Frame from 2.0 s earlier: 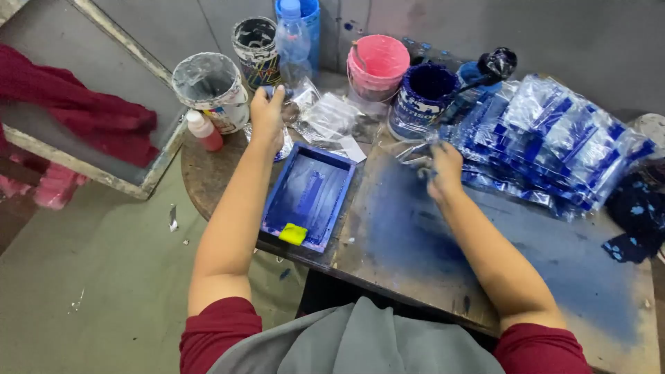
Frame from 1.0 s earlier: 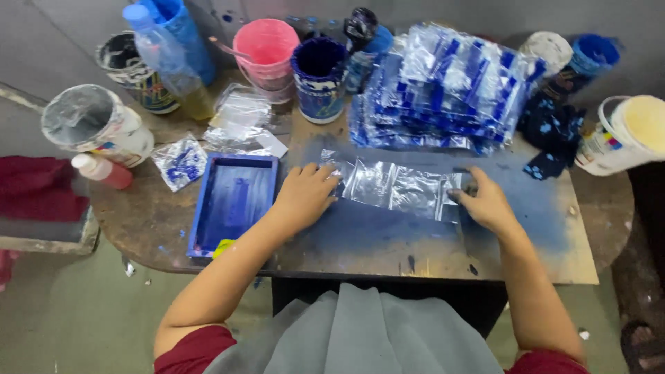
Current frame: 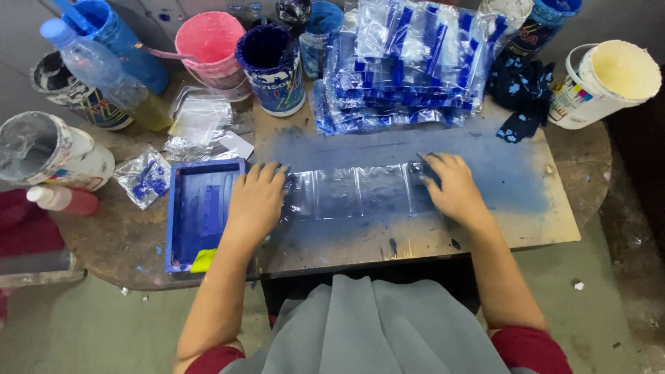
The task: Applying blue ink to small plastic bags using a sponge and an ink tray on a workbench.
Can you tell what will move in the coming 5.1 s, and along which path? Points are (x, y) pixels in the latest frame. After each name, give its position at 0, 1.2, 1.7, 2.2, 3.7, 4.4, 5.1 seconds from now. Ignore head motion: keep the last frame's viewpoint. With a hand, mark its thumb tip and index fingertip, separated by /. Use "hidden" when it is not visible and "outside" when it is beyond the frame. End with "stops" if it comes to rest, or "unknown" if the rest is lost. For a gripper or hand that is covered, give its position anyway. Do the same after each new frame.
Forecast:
strip of clear plastic bags: (355, 192) (343, 193) (343, 195) (344, 194) (342, 148) stops
blue rectangular ink tray: (205, 216) (205, 216) (205, 216) (205, 216) (218, 209) (352, 163) (418, 177)
yellow sponge squeegee: (204, 261) (204, 261) (204, 261) (204, 261) (204, 261) (360, 212) (432, 222)
left hand: (285, 191)/(284, 170) (274, 207)/(284, 201) (295, 212)/(292, 191) (291, 217)/(286, 192) (197, 265)/(183, 266) (328, 229)/(313, 199) (395, 244)/(393, 220)
right hand: (423, 177)/(421, 158) (436, 195)/(419, 187) (414, 196)/(412, 173) (416, 202)/(417, 173) (270, 158)/(262, 144) (395, 116)/(386, 100) (446, 131)/(440, 120)

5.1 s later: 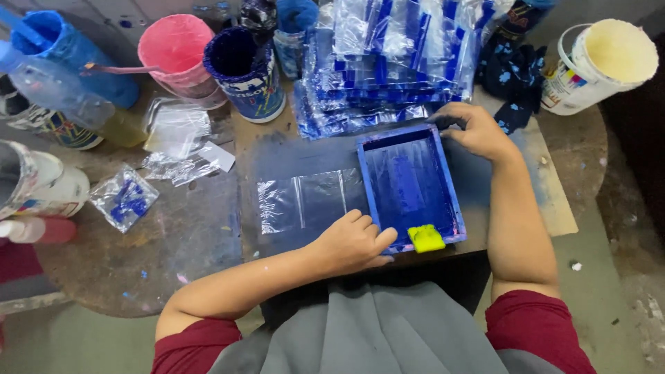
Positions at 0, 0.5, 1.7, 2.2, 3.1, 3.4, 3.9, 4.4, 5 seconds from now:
blue rectangular ink tray: (410, 188) (413, 192) (404, 194) (403, 193) stops
yellow sponge squeegee: (426, 238) (425, 241) (420, 241) (420, 241) (415, 232) (420, 198) (413, 200) (411, 203) (429, 177)
left hand: (388, 258)/(385, 235) (387, 257)/(381, 239) (377, 257)/(381, 239) (381, 244)/(368, 223) (367, 214)/(362, 202) (366, 214)/(361, 203) (367, 210)/(362, 200) (413, 194)/(410, 188) (425, 172)/(423, 161)
right hand: (439, 134)/(432, 122) (449, 141)/(443, 126) (436, 140)/(429, 130) (438, 139)/(430, 128) (429, 241)/(424, 231) (430, 200)/(430, 195) (426, 197)/(420, 197) (419, 193)/(422, 195) (506, 136)/(509, 124)

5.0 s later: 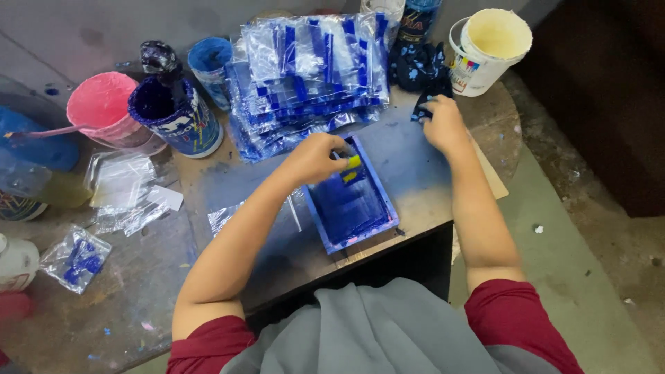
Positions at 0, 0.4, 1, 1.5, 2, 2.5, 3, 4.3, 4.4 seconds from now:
yellow sponge squeegee: (351, 168) (351, 156) (361, 110) (377, 91) (378, 98) (387, 101) stops
dark rag with light blue spots: (424, 109) (424, 103) (422, 118) (405, 120) (407, 119) (406, 122) (402, 115) stops
left hand: (349, 165)/(347, 156) (339, 150)/(342, 144) (354, 118)/(348, 111) (372, 100)/(365, 103) (376, 112)/(367, 113) (388, 117)/(380, 118) (381, 118)/(381, 120) stops
right hand: (425, 120)/(424, 109) (424, 111)/(422, 105) (424, 108)/(426, 96) (410, 115)/(413, 107) (412, 112)/(413, 109) (399, 116)/(397, 113) (396, 119)/(389, 114) (404, 115)/(396, 104) (403, 114)/(396, 104)

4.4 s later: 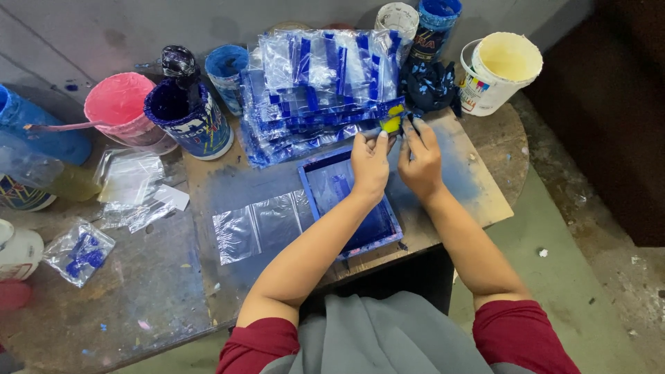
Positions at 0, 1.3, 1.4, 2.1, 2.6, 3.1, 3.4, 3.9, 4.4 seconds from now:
dark rag with light blue spots: (408, 127) (407, 134) (407, 134) (405, 135) (414, 128) (425, 130) (418, 131) (417, 133) (408, 138)
left hand: (384, 132)/(383, 133) (386, 131)/(381, 129) (387, 131)/(382, 129) (386, 136)/(383, 132) (386, 135)/(383, 131) (381, 131)/(376, 128) (371, 128)/(370, 123) (374, 128)/(366, 120) (380, 127)/(367, 123)
right hand: (409, 131)/(403, 121) (404, 131)/(392, 131) (404, 131)/(392, 132) (405, 133)/(393, 129) (416, 131)/(405, 127) (438, 126)/(428, 120) (430, 123)/(423, 119) (420, 127)/(428, 109) (407, 135)/(407, 135)

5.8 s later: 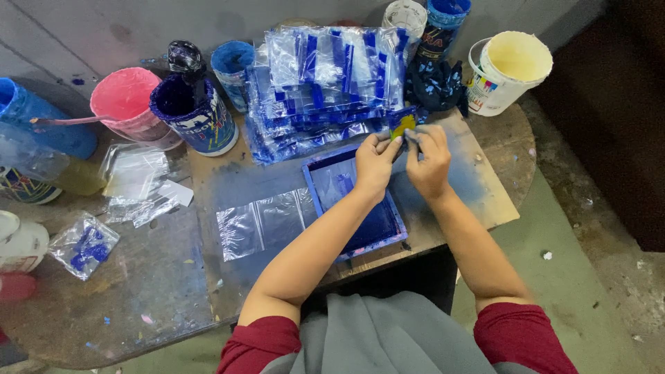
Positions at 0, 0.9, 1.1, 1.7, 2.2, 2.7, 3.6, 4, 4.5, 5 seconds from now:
yellow sponge squeegee: (403, 124) (402, 116) (392, 115) (363, 149) (356, 176) (351, 175) (347, 169) (375, 222) (341, 237) (337, 176)
dark rag with light blue spots: (415, 144) (437, 132) (460, 108) (459, 117) stops
left hand: (398, 138)/(394, 136) (391, 127)/(391, 132) (384, 127)/(384, 134) (363, 152)/(362, 148) (347, 180)/(356, 165) (335, 219)/(315, 156) (332, 246)/(311, 186) stops
right hand: (411, 130)/(409, 134) (450, 117)/(449, 115) (468, 111)/(466, 102) (428, 131)/(420, 124) (362, 180)/(360, 181) (372, 169)/(363, 172) (362, 166)/(356, 167) (391, 226)/(383, 220) (351, 242)/(346, 236) (347, 177)/(345, 176)

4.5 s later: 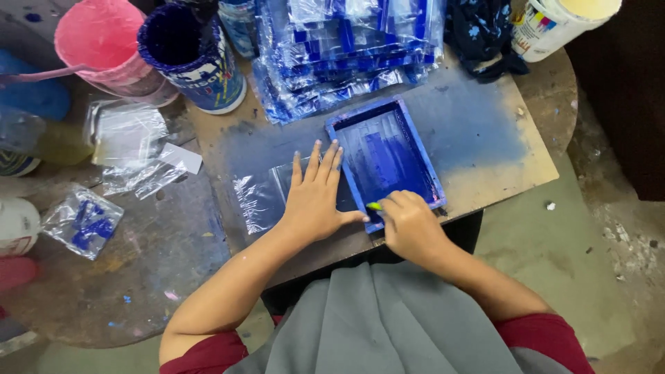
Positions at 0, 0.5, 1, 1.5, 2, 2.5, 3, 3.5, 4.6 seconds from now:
yellow sponge squeegee: (374, 208) (368, 140) (386, 184) (381, 139) (404, 197) (357, 128) (391, 207) (344, 129) (365, 134)
left hand: (369, 220)/(340, 153) (370, 221)/(344, 158) (370, 219)/(343, 161) (371, 218)/(342, 159) (370, 218)/(340, 158) (371, 219)/(341, 162) (371, 219)/(341, 163) (371, 218)/(342, 162) (363, 200)/(336, 169)
right hand: (385, 213)/(379, 207) (380, 141)/(376, 140) (402, 182)/(392, 182) (398, 134)/(383, 136) (418, 193)/(406, 193) (372, 123)/(363, 126) (408, 208)/(394, 206) (358, 126)/(349, 129) (378, 129)/(369, 133)

